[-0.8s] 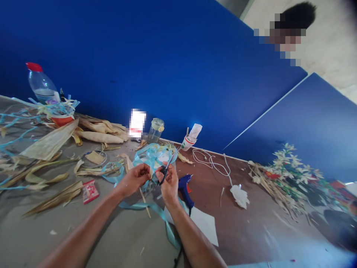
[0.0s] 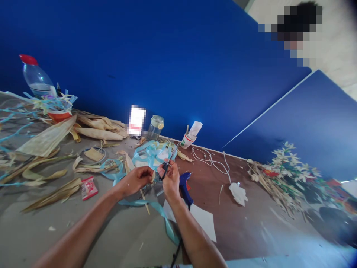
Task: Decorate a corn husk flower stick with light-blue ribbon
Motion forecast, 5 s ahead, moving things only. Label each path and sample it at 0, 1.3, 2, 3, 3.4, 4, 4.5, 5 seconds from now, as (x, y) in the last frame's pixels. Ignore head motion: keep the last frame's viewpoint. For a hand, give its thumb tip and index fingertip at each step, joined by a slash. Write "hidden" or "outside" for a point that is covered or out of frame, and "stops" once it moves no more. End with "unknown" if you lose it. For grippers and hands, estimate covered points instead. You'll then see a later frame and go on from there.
black-handled scissors: (167, 166) (168, 165) (158, 172) (151, 178) stops
small corn husk piece: (154, 175) (155, 174) (140, 160) stops
left hand: (152, 180)/(152, 180) (157, 173)/(152, 174) (144, 162)/(142, 164) (142, 160)/(139, 161) stops
right hand: (159, 168)/(165, 161) (161, 167)/(167, 161) (151, 178)/(153, 168) (146, 184)/(146, 176) (145, 184)/(146, 176) (145, 184)/(145, 177) (145, 186)/(145, 179) (144, 186)/(144, 180)

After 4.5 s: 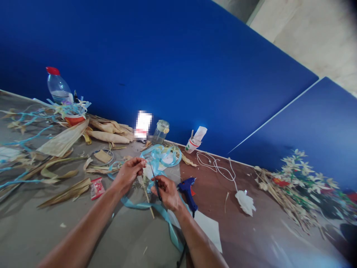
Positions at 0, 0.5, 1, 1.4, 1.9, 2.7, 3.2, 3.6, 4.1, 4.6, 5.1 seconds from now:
black-handled scissors: (156, 182) (155, 182) (155, 182) (155, 181) (156, 181) (155, 182) (156, 179) (160, 175) (168, 171) (171, 171) (166, 172)
small corn husk piece: (147, 161) (147, 161) (146, 161) (143, 160) (145, 161) (145, 161) (145, 160) (147, 162) (157, 170) stops
left hand: (148, 162)/(146, 164) (148, 161)/(146, 164) (148, 162)/(146, 164) (146, 161)/(142, 157) (148, 162)/(143, 157) (149, 163)/(144, 158) (147, 161)/(143, 157) (149, 163)/(146, 159) (159, 171)/(155, 166) (161, 173)/(159, 173) (158, 170)/(155, 171)
right hand: (150, 188)/(151, 182) (149, 189)/(150, 183) (149, 189)/(149, 184) (150, 188)/(150, 184) (151, 188)/(152, 185) (150, 188)/(151, 185) (152, 184)/(152, 183) (153, 182)/(155, 176) (160, 174)/(166, 167) (165, 172)/(170, 166) (159, 177)/(164, 168)

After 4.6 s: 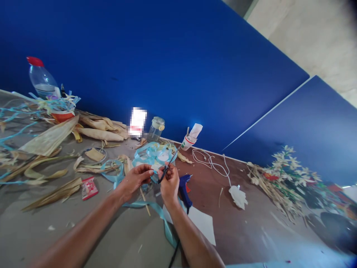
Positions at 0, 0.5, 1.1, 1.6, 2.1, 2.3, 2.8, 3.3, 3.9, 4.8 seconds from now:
black-handled scissors: (166, 168) (161, 169) (151, 179) stops
small corn husk piece: (155, 172) (153, 171) (143, 163) stops
left hand: (155, 171)/(154, 171) (152, 168)/(150, 169) (147, 164)/(144, 165) stops
right hand: (160, 170)/(166, 163) (153, 175)/(159, 166) (147, 186)/(148, 174) (146, 187)/(147, 177) (146, 187)/(146, 178) stops

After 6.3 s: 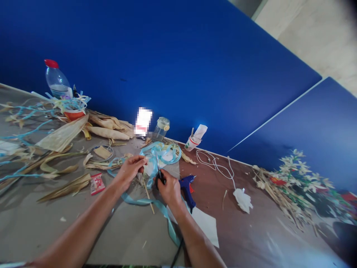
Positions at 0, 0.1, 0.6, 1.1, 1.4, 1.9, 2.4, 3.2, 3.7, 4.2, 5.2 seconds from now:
black-handled scissors: (160, 172) (160, 171) (158, 175) (157, 180) (159, 184) stops
small corn husk piece: (147, 159) (147, 160) (147, 161) (145, 158) (143, 157) (136, 152) (144, 156) (147, 158) (150, 163) (151, 164) hidden
left hand: (149, 159)/(148, 163) (148, 159)/(148, 163) (148, 160)/(148, 164) (146, 157)/(146, 161) (144, 156)/(144, 159) (135, 150)/(135, 151) (145, 155)/(144, 157) (147, 156)/(148, 159) (150, 161)/(147, 163) (151, 162)/(148, 164) (149, 179)/(149, 180)
right hand: (158, 179)/(157, 172) (160, 178)/(160, 170) (161, 179)/(161, 175) (161, 177)/(162, 179) (158, 172)/(156, 169) (151, 169)/(149, 170) (163, 156)/(160, 158) (152, 165)/(152, 168) (154, 164)/(155, 165) (156, 161)/(156, 163) (160, 179)/(157, 181)

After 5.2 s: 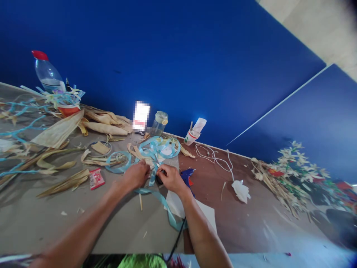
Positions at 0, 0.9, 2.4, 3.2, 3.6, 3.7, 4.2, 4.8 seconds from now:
pale corn husk strip: (146, 161) (147, 162) (138, 155) (144, 154) (143, 152) (139, 152) (133, 149) (143, 157)
left hand: (148, 173)/(148, 174) (153, 161)/(152, 155) (143, 163)/(142, 160) (144, 151)/(140, 153) (140, 149)/(137, 153) (134, 145)/(130, 149) (124, 140)/(123, 146) (143, 151)/(140, 153)
right hand: (159, 173)/(156, 175) (157, 172)/(156, 175) (161, 167)/(160, 170) (149, 167)/(150, 169) (148, 152)/(148, 153) (154, 146)/(156, 148) (153, 132)/(155, 132) (142, 158)/(144, 159)

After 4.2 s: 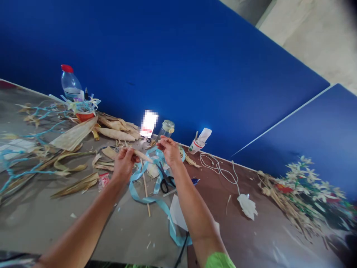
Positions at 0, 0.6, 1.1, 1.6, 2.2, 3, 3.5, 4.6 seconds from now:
pale corn husk strip: (143, 156) (151, 164) (155, 164) (153, 165) (153, 166) (154, 166) (177, 154) (163, 157)
left hand: (135, 147)/(133, 152) (152, 158)/(149, 160) (155, 162)/(153, 163) unknown
right hand: (163, 140)/(164, 141) (151, 165)/(152, 166) (156, 162)/(157, 164) (155, 164)/(155, 164) (155, 164)/(156, 164) (158, 165)/(159, 165) (178, 153)/(181, 156) (157, 166)/(159, 167)

